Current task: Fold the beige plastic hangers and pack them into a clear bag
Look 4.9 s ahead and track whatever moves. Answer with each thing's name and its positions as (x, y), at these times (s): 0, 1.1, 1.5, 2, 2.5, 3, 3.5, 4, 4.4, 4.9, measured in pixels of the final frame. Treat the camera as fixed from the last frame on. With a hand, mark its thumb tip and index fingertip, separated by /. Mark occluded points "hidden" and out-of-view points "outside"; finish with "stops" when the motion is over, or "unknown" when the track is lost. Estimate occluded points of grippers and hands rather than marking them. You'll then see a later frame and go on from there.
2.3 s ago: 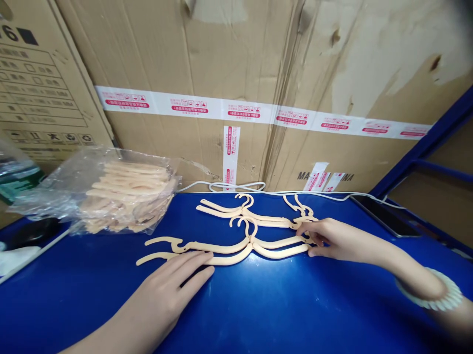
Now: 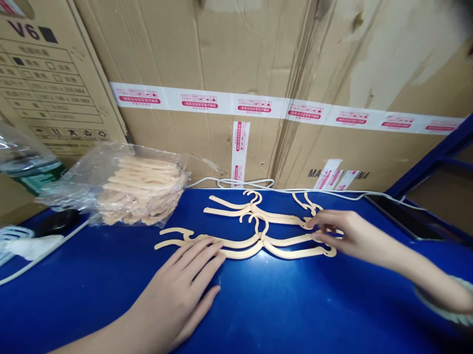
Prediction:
beige folding hanger: (252, 208) (252, 208) (252, 208) (252, 208) (252, 208) (252, 209) (263, 205) (285, 226) (287, 230) (271, 240)
beige hanger end piece: (303, 205) (303, 205) (304, 204) (306, 204) (270, 223) (214, 265) (182, 236) (178, 231) (180, 235) (173, 239)
left hand: (213, 281)/(229, 259) (213, 292)/(239, 285) (218, 295)/(238, 292) (218, 298)/(243, 294) (240, 310)/(250, 276) (228, 260)/(226, 275) (209, 246)/(200, 242) (201, 240)/(194, 245) (204, 247)/(200, 252) (200, 255)/(190, 248)
right hand: (313, 234)/(309, 233) (317, 209)/(313, 209) (313, 212)/(314, 212) (314, 211)/(312, 211) (290, 233)/(289, 235) (288, 227)/(283, 225) (297, 216)/(300, 219) (306, 224)/(299, 222) (309, 226)/(301, 226) (305, 233)/(300, 233)

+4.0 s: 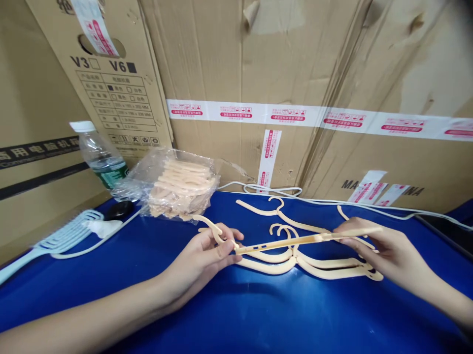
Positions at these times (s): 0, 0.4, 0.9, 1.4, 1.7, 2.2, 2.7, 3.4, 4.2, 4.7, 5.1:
beige folding hanger: (319, 238) (323, 243) (308, 250) (298, 223) (312, 213) (305, 272) (300, 265) stops
beige hanger end piece: (214, 229) (216, 233) (208, 236) (201, 235) (216, 237) (211, 265) (214, 256) stops
beige hanger end piece: (343, 213) (343, 213) (343, 213) (343, 213) (343, 213) (343, 213) (343, 213) (343, 213) (343, 213) (351, 216) (358, 219)
left hand: (238, 240)/(230, 244) (241, 247)/(235, 251) (235, 254)/(225, 247) (233, 241)/(223, 240) (260, 316)/(268, 313) (266, 335)/(268, 318) (265, 329)/(265, 303) (256, 309)/(264, 307) (249, 302)/(256, 313) (246, 295)/(261, 306) (240, 293)/(257, 311)
right hand: (344, 240)/(335, 236) (347, 242)/(337, 241) (344, 250)/(337, 248) (346, 255)/(342, 250) (363, 254)/(360, 255) (366, 290)/(367, 296) (356, 284)/(361, 294) (352, 274)/(357, 281) (372, 220)/(374, 227) unknown

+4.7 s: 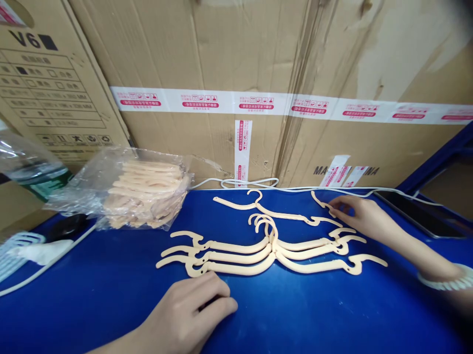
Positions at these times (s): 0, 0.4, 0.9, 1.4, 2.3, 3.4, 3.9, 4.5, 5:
beige folding hanger: (256, 205) (256, 205) (256, 205) (256, 205) (256, 205) (264, 202) (287, 193) (301, 208) (302, 213)
beige hanger end piece: (323, 205) (324, 204) (324, 205) (326, 204) (258, 316) (209, 286) (195, 252) (179, 252) (182, 246)
left hand: (221, 300)/(238, 308) (215, 299)/(234, 314) (209, 292)/(207, 328) (208, 294)/(204, 324) (255, 324)/(257, 298) (210, 244)/(217, 268) (220, 272)/(218, 251) (213, 257)/(214, 257) (211, 250)/(203, 249)

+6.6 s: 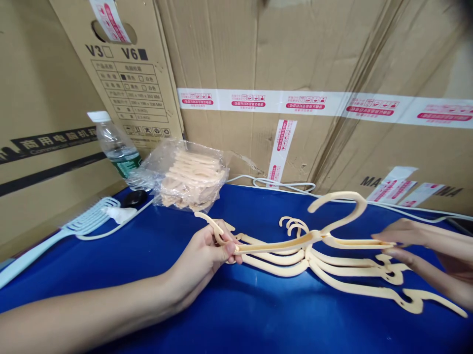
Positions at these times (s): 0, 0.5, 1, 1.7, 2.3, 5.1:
beige folding hanger: (305, 245) (305, 245) (305, 245) (305, 245) (304, 221) (293, 205)
beige folding hanger: (307, 253) (307, 253) (307, 253) (307, 253) (304, 226) (294, 209)
beige folding hanger: (309, 263) (309, 263) (309, 263) (309, 263) (304, 231) (294, 215)
beige folding hanger: (320, 236) (309, 212) (312, 240) (317, 278) (303, 236) (298, 225)
beige hanger end piece: (216, 226) (211, 228) (209, 284) (216, 265) (226, 226) (227, 218)
left hand: (245, 250)/(230, 245) (245, 232)/(231, 235) outside outside/(288, 302) (273, 292)/(277, 242) (259, 293)/(280, 299)

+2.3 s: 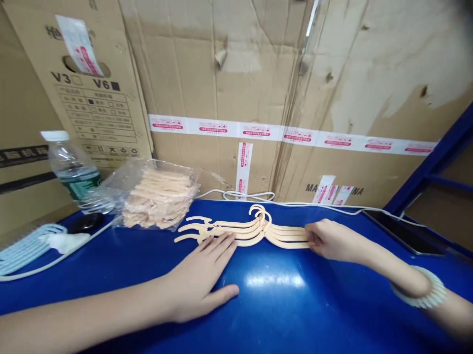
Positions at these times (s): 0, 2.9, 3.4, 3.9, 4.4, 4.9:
beige folding hanger: (262, 221) (254, 210) stops
beige folding hanger: (262, 226) (255, 214) stops
beige folding hanger: (263, 231) (256, 219) stops
beige folding hanger: (264, 236) (256, 224) (256, 224) (256, 224) (257, 223) (268, 207)
beige hanger end piece: (195, 237) (194, 227) (194, 227) (194, 227) (197, 226) (202, 221)
left hand: (238, 289)/(242, 245) (224, 289)/(241, 290) (223, 291)/(241, 291) (225, 289)/(241, 288) (221, 286)/(240, 282) (219, 260)/(227, 253)

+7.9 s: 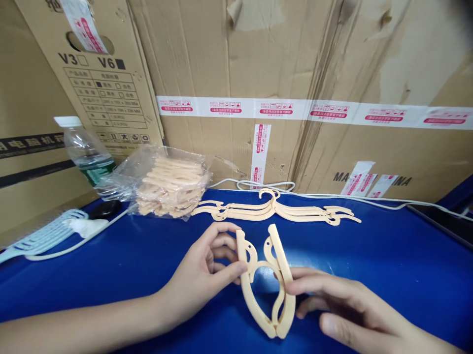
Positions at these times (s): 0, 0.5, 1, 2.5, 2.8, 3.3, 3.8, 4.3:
beige folding hanger: (269, 290) (275, 283) (277, 275) (266, 275) (265, 271) stops
left hand: (251, 263)/(239, 234) (254, 283)/(261, 273) (253, 287)/(266, 256) (241, 283)/(256, 276) (240, 281)/(256, 266) (241, 282)/(256, 269) stops
right hand: (320, 318)/(294, 291) (327, 335)/(292, 283) (320, 323)/(290, 278) (310, 320)/(276, 278) (310, 328)/(276, 277) (309, 334)/(274, 278) (313, 341)/(276, 281) (310, 336)/(277, 275)

